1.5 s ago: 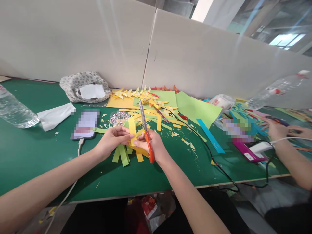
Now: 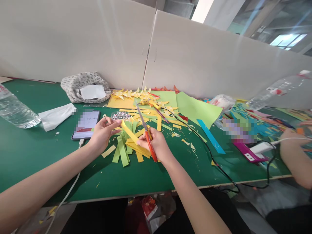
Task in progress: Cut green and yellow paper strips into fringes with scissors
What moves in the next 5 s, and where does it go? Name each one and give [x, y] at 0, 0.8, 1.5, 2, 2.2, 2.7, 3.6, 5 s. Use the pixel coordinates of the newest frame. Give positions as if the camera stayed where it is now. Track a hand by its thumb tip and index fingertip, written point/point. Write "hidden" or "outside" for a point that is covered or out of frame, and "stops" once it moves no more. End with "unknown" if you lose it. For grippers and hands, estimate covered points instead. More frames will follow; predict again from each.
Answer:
orange-handled scissors: [147, 133] [165, 122] [158, 128] [163, 123] [165, 123] [168, 123] [170, 123] [159, 126]
yellow paper strip: [133, 136] [139, 129] [135, 147] [142, 137] [142, 136] [143, 137] [144, 140] [138, 148]
left hand: [121, 121]/[112, 124] [125, 128]/[116, 126] [136, 144]/[136, 146] [138, 150]/[139, 151] [138, 149]/[138, 149] [139, 149]/[140, 145] [139, 148]/[136, 154] [138, 152]/[137, 151]
right hand: [138, 142]/[143, 138] [151, 129]/[160, 126] [145, 138]/[152, 133] [148, 131]/[157, 128] [149, 128]/[158, 127] [152, 126]/[161, 126] [152, 128]/[162, 127] [144, 136]/[153, 131]

